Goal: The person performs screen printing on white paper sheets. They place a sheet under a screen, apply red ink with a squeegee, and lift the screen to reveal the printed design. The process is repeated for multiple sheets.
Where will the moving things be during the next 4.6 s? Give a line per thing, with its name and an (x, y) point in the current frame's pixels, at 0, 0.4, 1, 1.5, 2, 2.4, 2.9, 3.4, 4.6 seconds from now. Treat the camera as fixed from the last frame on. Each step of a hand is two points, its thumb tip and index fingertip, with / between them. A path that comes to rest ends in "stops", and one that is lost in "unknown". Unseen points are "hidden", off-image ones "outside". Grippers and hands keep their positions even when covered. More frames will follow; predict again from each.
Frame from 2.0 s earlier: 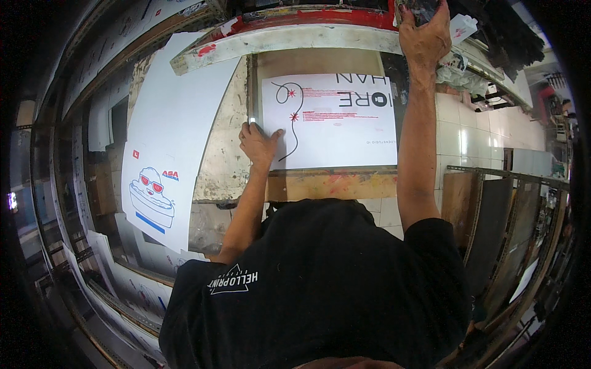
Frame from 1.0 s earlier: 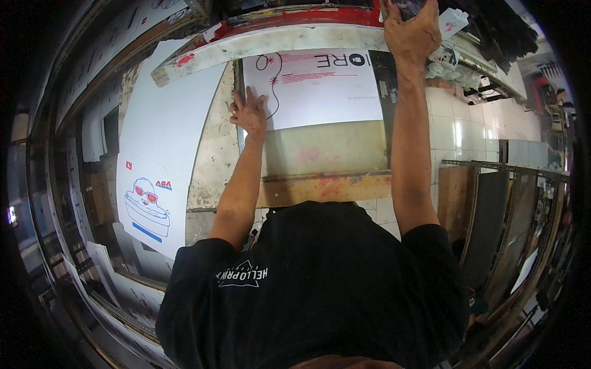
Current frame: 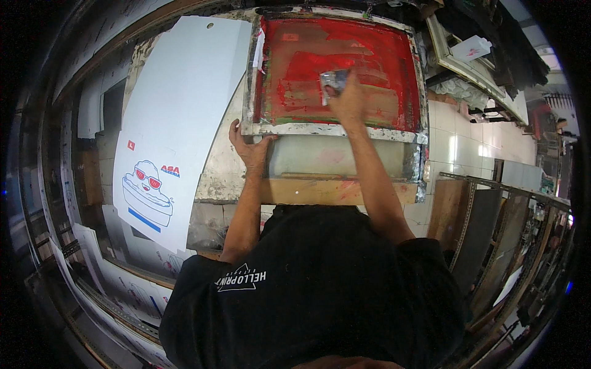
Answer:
screen printing frame with red ink: (336, 74) (335, 77) (336, 75) (337, 72) (353, 45) (345, 30) (352, 31) (370, 34) (364, 27)
small ink-stained squeegee: (335, 83) (319, 90) (407, 101) (414, 101) (455, 51) (461, 36) stops
small white paper with black letters and red text: hidden hidden hidden hidden (346, 97) (345, 92) (340, 90) (338, 99) (295, 137)
left hand: (275, 135)/(245, 121) (275, 137)/(246, 124) (275, 136)/(245, 124) (273, 134)/(243, 122) (251, 73)/(213, 67) (283, 100)/(250, 97) (285, 117)/(263, 113) (271, 125)/(260, 122) (242, 173)/(235, 169)
right hand: (327, 89)/(354, 68) (309, 98)/(336, 78) (402, 105)/(420, 98) (411, 101)/(434, 101) (448, 50)/(480, 51) (454, 29)/(486, 30) (455, 30)/(486, 31) (451, 26)/(485, 24) (457, 35)/(488, 37)

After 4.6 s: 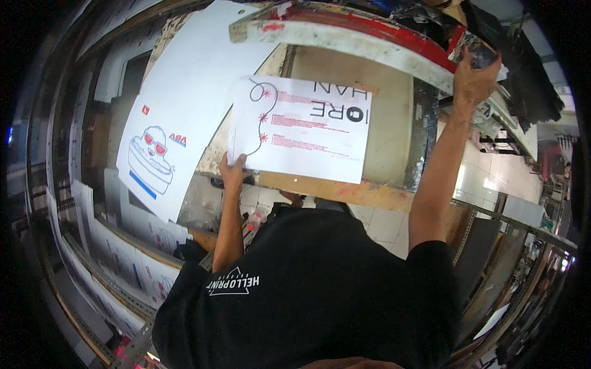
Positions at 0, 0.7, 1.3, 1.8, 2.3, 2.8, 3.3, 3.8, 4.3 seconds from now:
screen printing frame with red ink: (379, 31) (369, 30) (368, 30) (372, 29) (362, 30) (352, 67) (351, 74) (348, 68) (346, 63)
small ink-stained squeegee: (473, 50) (473, 49) (470, 50) (481, 43) (479, 46) (445, 108) (422, 118) (443, 109) (453, 86)
small white paper with black letters and red text: (300, 127) (300, 125) (299, 122) (332, 128) (347, 136) (344, 152) (346, 158) (346, 155) (346, 151)
left hand: (244, 155)/(239, 150) (248, 152)/(245, 148) (253, 147)/(251, 143) (281, 104)/(273, 93) (306, 135)/(309, 102) (305, 152)/(302, 123) (308, 152)/(304, 124) (313, 152)/(309, 125) (314, 150)/(309, 123)
right hand: (466, 48)/(497, 53) (463, 47)/(494, 52) (459, 47)/(490, 53) (466, 38)/(499, 46) (471, 39)/(501, 41) (436, 100)/(467, 107) (414, 115)/(445, 121) (433, 102)/(466, 108) (443, 83)/(476, 87)

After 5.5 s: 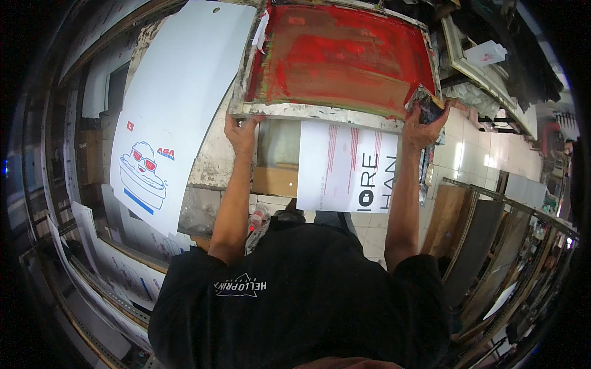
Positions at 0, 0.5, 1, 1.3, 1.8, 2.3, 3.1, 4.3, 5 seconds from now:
screen printing frame with red ink: (342, 60) (339, 64) (341, 65) (341, 65) (342, 63) (353, 31) (388, 10) outside outside
small ink-stained squeegee: (425, 104) (329, 75) (360, 85) (405, 100) (424, 104) (477, 56) (489, 31) (468, 3) (485, 11)
small white paper with black letters and red text: (347, 159) (347, 159) (347, 159) (347, 159) (347, 159) (347, 159) (341, 162) (269, 214) hidden
left hand: (262, 115)/(240, 100) (271, 124)/(246, 106) (271, 125)/(247, 108) (269, 126)/(246, 108) (266, 124)/(246, 108) (231, 59)/(211, 53) (298, 130)/(290, 125) (258, 214)/(254, 211) (177, 188)/(188, 180)
right hand: (416, 104)/(449, 103) (323, 81)/(347, 62) (350, 92)/(376, 82) (400, 99)/(421, 98) (418, 104)/(446, 104) (466, 54)/(505, 67) (481, 30)/(513, 42) (464, 3)/(498, 13) (478, 9)/(511, 23)

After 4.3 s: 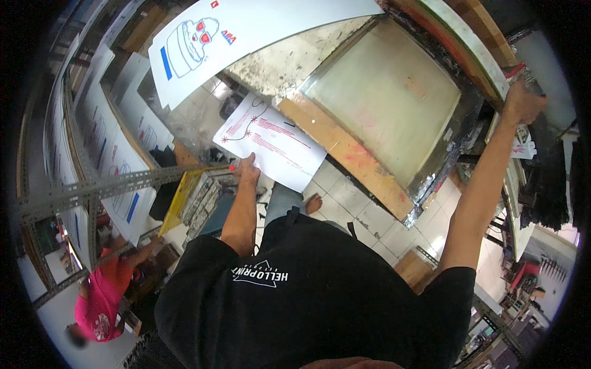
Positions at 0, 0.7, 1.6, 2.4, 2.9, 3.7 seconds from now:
screen printing frame with red ink: (466, 39) (459, 27) (463, 26) (469, 40) (479, 57) (492, 86)
small ink-stained squeegee: (522, 77) (532, 90) (533, 92) (531, 85) hidden hidden
large white sheet with blue and red cartoon: (242, 20) (259, 17) (257, 6) (282, 43) (294, 97) (321, 111)
left hand: (252, 151)/(249, 147) (210, 74)/(220, 80) (203, 54)/(214, 48) (179, 91)/(193, 83) (178, 127)/(191, 127) (230, 108)/(240, 115)
right hand: (519, 74)/(541, 96) (527, 86)/(549, 109) (530, 87)/(550, 109) (528, 80)/(548, 102) (528, 65)/(548, 91) (528, 74)/(551, 99)

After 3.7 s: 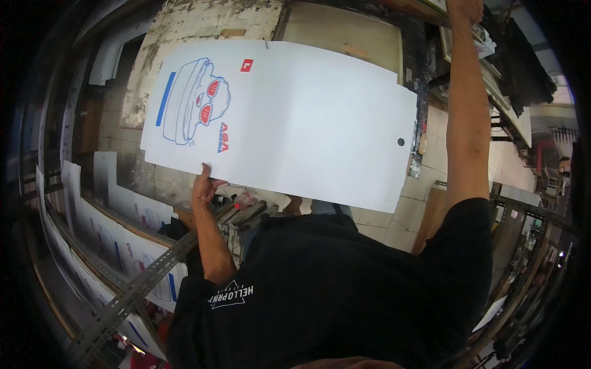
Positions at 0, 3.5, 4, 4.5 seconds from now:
screen printing frame with red ink: (420, 7) hidden (352, 8) (335, 21)
small ink-stained squeegee: hidden hidden (451, 23) (431, 59)
left hand: (203, 164)/(215, 164) (361, 102)/(356, 79) (259, 18)/(231, 16) (261, 47)/(244, 36)

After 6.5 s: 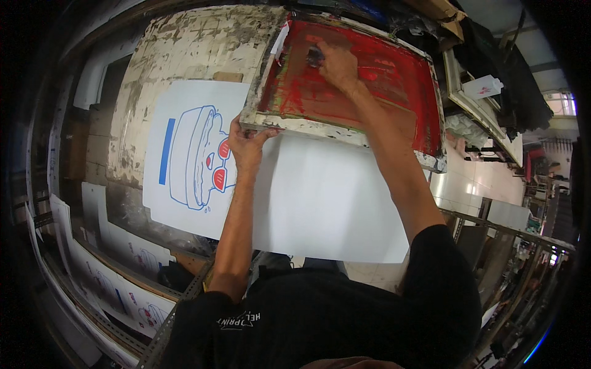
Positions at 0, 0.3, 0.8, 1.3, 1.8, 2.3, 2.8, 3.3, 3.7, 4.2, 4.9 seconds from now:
screen printing frame with red ink: (351, 83) (351, 83) (351, 84) (367, 80) (427, 80) (428, 77) (417, 76) (414, 73) (404, 67) (356, 78) (357, 82)
small ink-stained squeegee: (316, 56) (323, 58) (346, 70) (334, 80) (334, 58) (334, 35) (333, 10) (323, 4) (331, 11) (367, 65) (327, 79)
left hand: (276, 131)/(253, 112) (279, 133)/(254, 114) (281, 133)/(256, 116) (277, 106)/(250, 93) (306, 110)/(290, 78) (316, 143)/(308, 107) (318, 146)/(310, 109) (315, 144)/(307, 111) (300, 104)/(278, 78) (274, 109)/(256, 89) (274, 125)/(255, 102)
right hand: (323, 65)/(323, 50) (326, 67)/(324, 49) (347, 71)/(359, 56) (336, 86)/(344, 61) (353, 15)/(362, 9) (352, 6)/(362, 2) (335, 25)/(346, 18) (328, 25)/(339, 14) (334, 14)/(348, 12) (362, 68)/(380, 55) (325, 88)/(351, 70)

